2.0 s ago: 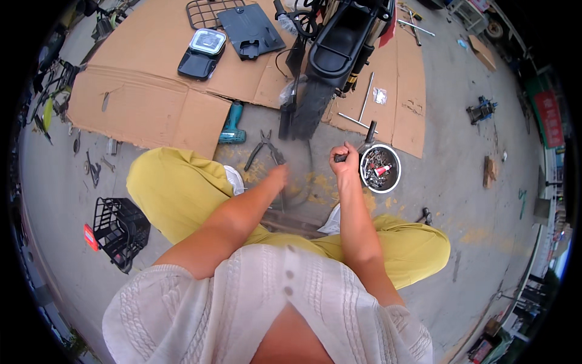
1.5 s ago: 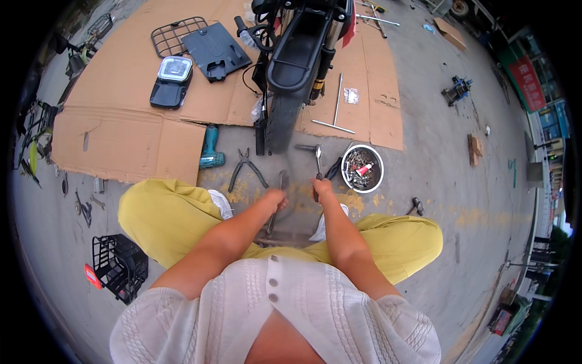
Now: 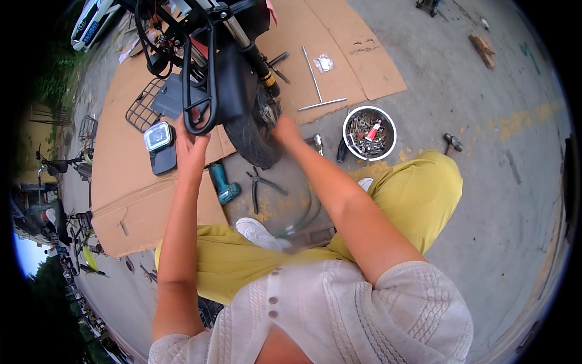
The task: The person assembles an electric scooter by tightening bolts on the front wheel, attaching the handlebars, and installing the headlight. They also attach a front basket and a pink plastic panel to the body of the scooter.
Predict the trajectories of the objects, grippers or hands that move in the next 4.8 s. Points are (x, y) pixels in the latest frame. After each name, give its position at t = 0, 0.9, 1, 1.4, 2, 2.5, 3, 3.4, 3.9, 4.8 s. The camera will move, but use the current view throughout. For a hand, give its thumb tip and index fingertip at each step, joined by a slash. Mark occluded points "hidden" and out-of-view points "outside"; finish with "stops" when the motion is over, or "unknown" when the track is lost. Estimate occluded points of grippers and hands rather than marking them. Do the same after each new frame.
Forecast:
handlebar with black grips and bubble wrap: (208, 111) (208, 111) (208, 111) (208, 111) (208, 111) (220, 92) (219, 107) (214, 114) (233, 108) (241, 107)
left hand: (206, 128)/(194, 110) (190, 106)/(198, 120) (190, 108)/(199, 115) (196, 106)/(203, 115) (194, 101)/(203, 111) (233, 88)/(232, 86) (218, 91)/(225, 103) (211, 96)/(217, 109) (218, 130)/(219, 129) (244, 182)/(228, 171)
right hand: (273, 130)/(279, 123) (272, 129)/(276, 125) (272, 130)/(275, 127) (278, 129)/(282, 127) (293, 129)/(293, 121) (325, 129)/(319, 123) (345, 143)/(349, 141) (248, 172)/(257, 160) (245, 160)/(247, 155) (253, 163)/(259, 154)

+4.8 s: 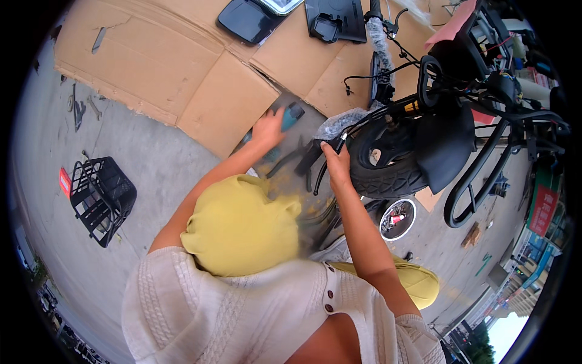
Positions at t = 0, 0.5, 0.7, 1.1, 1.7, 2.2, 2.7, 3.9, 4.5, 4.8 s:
teal cordless drill: (273, 130) (285, 111) (314, 98) (299, 79) (295, 65) stops
handlebar with black grips and bubble wrap: (375, 96) (374, 90) (379, 88) (379, 88) (376, 89) (379, 79) (374, 85) (362, 16) outside outside
left hand: (283, 133)/(281, 105) (300, 120)/(304, 85) (322, 120)/(352, 83) (299, 98)/(327, 84) (370, 72)/(355, 71) (354, 93)/(343, 104) (351, 112)/(346, 118) (331, 73)/(325, 72) (319, 42)/(309, 37) (318, 8)/(298, 14)
right hand: (324, 144)/(331, 138) (321, 143)/(328, 139) (323, 143)/(331, 139) (320, 144)/(331, 138) (328, 133)/(331, 132) (320, 103)/(323, 100) (319, 122)/(322, 118) (302, 150)/(319, 114) (387, 249)/(391, 237) (420, 271)/(431, 261)

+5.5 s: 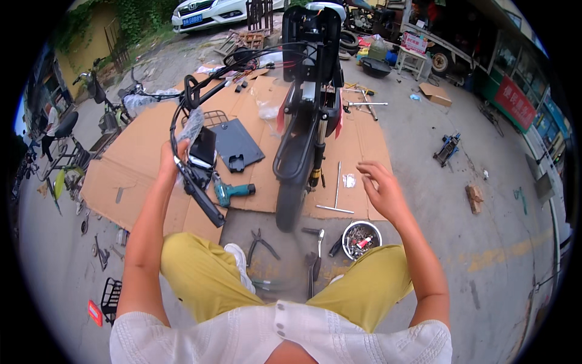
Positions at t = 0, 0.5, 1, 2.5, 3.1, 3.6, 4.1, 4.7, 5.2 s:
handlebar with black grips and bubble wrap: (186, 107) (182, 95) (184, 70) outside (270, 53) (268, 77) (266, 87) (306, 95) (291, 94)
left hand: (187, 140)/(184, 148) (173, 135)/(171, 138) (168, 111)/(167, 111) outside/(270, 1) (292, 49)/(287, 55) (271, 72)/(264, 77) (277, 89)/(271, 91) (275, 76)/(277, 81) (237, 86)/(243, 94)
right hand: (366, 179)/(360, 167) (285, 68)/(284, 34) (295, 35)/(295, 30) (329, 7)/(331, 11) (368, 90)/(364, 91) (354, 138)/(351, 139) (347, 115)/(348, 105) (354, 120)/(354, 111) (354, 124)/(357, 120)

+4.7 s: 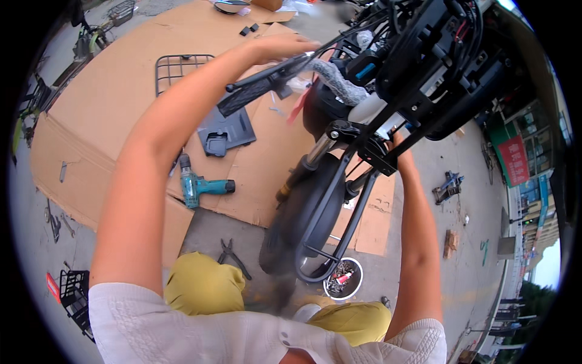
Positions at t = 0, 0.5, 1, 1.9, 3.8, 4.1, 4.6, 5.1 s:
handlebar with black grips and bubble wrap: (346, 89) (331, 83) (337, 90) stops
headlight in black housing: (166, 151) (166, 151) (166, 151) (166, 151) (166, 151) (167, 140) (163, 129) (133, 123)
left hand: (316, 46)/(311, 52) (244, 40)/(249, 53) (227, 4)/outside (454, 13)/outside (121, 144)/(131, 146) (156, 157)/(159, 163) (148, 129)/(147, 130) (113, 144)/(119, 137)
right hand: (385, 140)/(389, 129) (385, 151)/(391, 145) (409, 147)/(416, 136) (454, 28)/(489, 44) (360, 253)/(363, 243) (361, 260)/(362, 251) (358, 261)/(359, 254) (365, 263)/(364, 256)

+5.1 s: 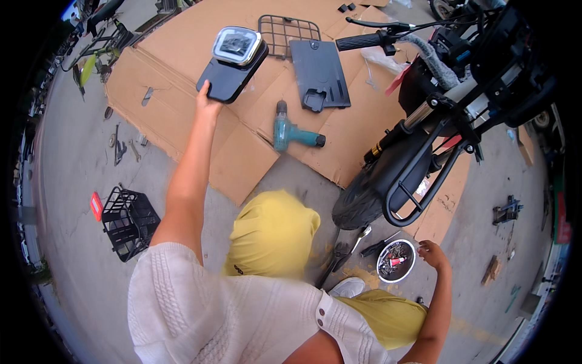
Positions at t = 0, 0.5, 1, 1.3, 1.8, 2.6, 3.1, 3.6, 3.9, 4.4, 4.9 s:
headlight in black housing: (232, 64) outside (561, 152) (545, 142) (531, 134) (505, 99) (506, 102) (502, 76) (497, 85) (493, 116) (471, 107)
left hand: (208, 79)/(213, 75) (246, 32)/(285, 13) unknown
right hand: (419, 250)/(420, 244) (471, 232)/(469, 210) (557, 216)/(548, 185) (540, 189)/(534, 180) (534, 185)/(545, 172) (522, 199)/(556, 183) (513, 193)/(550, 178) (513, 192)/(560, 186) (503, 194)/(544, 169) (493, 213)/(536, 182) (541, 207)/(544, 178)

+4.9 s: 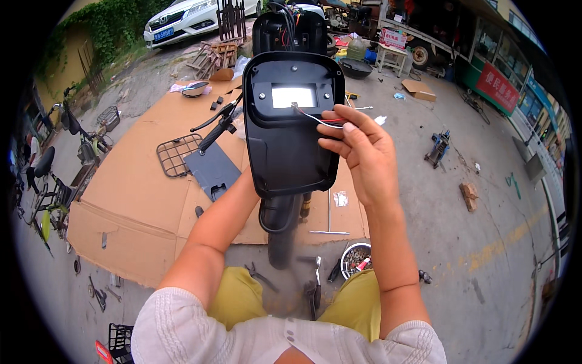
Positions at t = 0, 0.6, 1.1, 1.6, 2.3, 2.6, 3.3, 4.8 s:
headlight in black housing: (291, 123) (302, 126) (315, 107) (337, 116) (343, 126) (345, 128) (346, 122) (290, 62)
left hand: (295, 120)/(316, 117) (302, 117)/(324, 114) (320, 123)/(335, 109) (317, 125)/(298, 74) (322, 126)/(308, 86) (321, 125)/(310, 88) (312, 119)/(309, 110) (256, 60)/(263, 51)
right hand: (349, 125)/(336, 108) (352, 116)/(356, 95) (300, 150)/(334, 104) (390, 111)/(365, 101) (385, 119)/(364, 109) (382, 120)/(363, 111) (388, 116)/(367, 107) (332, 37)/(325, 39)

